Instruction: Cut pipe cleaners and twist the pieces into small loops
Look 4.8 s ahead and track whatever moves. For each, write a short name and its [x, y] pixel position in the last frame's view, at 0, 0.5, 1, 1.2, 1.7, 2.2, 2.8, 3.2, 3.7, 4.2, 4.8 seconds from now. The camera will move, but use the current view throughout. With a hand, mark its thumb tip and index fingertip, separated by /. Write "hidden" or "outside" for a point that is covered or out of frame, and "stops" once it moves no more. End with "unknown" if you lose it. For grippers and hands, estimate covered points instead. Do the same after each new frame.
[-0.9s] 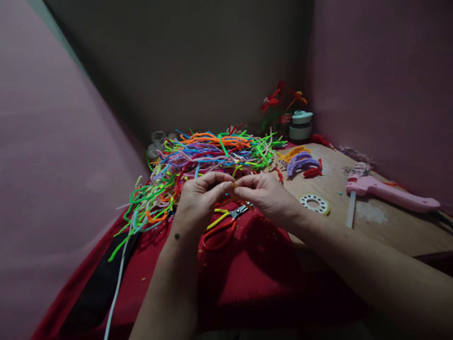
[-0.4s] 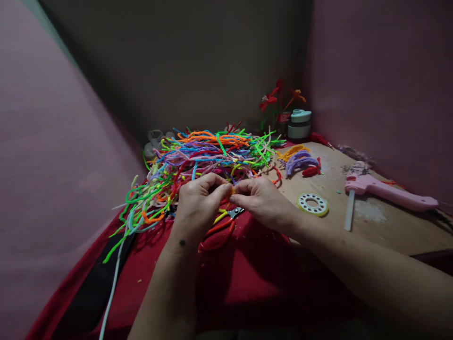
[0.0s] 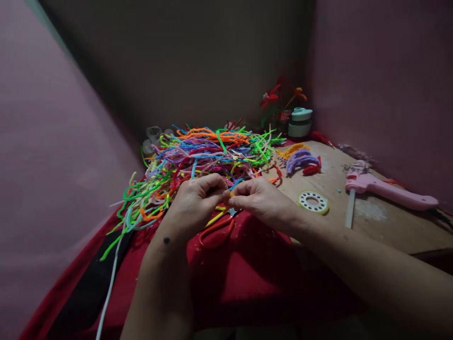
small yellow-orange pipe cleaner piece: [231, 195] [232, 184] [235, 184] [232, 180] [223, 180] [228, 188] [230, 185] [232, 185] [235, 174] [239, 171] [237, 171]
left hand: [231, 194]/[229, 199] [231, 179]/[226, 188] [234, 179]/[229, 184] [238, 185]/[234, 187] [222, 173]/[220, 176] [227, 180]/[225, 182] [230, 175]/[226, 181] [229, 181]/[232, 187] [237, 187]/[233, 192] [232, 182]/[231, 188] [231, 176]/[228, 181]
right hand: [230, 203]/[230, 210] [228, 191]/[235, 201] [229, 193]/[240, 200] [233, 189]/[240, 197] [221, 190]/[233, 195] [227, 199]/[237, 203] [228, 194]/[236, 200] [231, 195]/[241, 200] [231, 182]/[235, 189] [232, 178]/[241, 188] [235, 178]/[234, 181]

